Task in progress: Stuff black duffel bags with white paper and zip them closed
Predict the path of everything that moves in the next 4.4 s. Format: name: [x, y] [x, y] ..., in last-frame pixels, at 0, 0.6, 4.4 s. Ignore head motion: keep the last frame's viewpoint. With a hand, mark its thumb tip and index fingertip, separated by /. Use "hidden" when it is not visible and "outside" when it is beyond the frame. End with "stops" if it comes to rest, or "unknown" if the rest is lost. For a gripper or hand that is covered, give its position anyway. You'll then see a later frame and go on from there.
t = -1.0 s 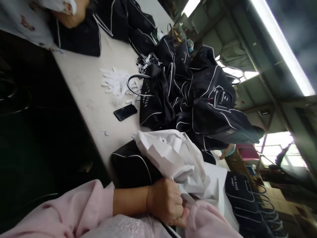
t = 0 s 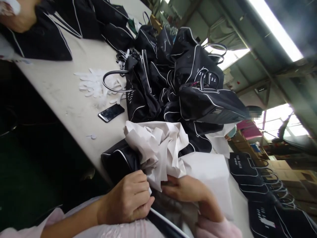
black duffel bag with white piping: [136, 177] [123, 175] [130, 152]
crumpled white paper sheet: [158, 151] [154, 166] hidden
left hand: [153, 193]/[143, 206] [147, 190]/[139, 202] [164, 163]/[153, 164]
right hand: [175, 191]/[169, 186] [143, 151]/[139, 128] [145, 155]/[150, 150]

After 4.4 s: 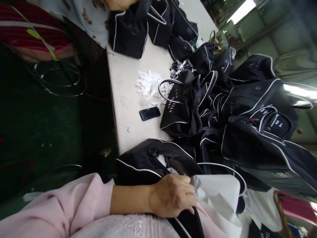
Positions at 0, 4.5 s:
black duffel bag with white piping: [161, 169] outside
white stuffing paper sheet: [220, 198] [165, 193]
left hand: [199, 212]/[184, 203] outside
right hand: [173, 180]/[178, 176] outside/[219, 224]

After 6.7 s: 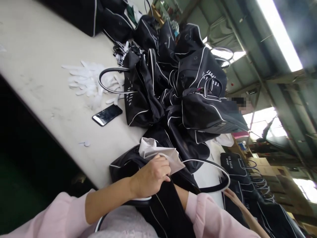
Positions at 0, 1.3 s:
black duffel bag with white piping: [156, 195] [161, 215]
white stuffing paper sheet: [159, 156] [161, 167]
left hand: [170, 177]/[166, 181] [156, 210]/[152, 214]
right hand: [170, 173]/[161, 162] [147, 192]/[149, 204]

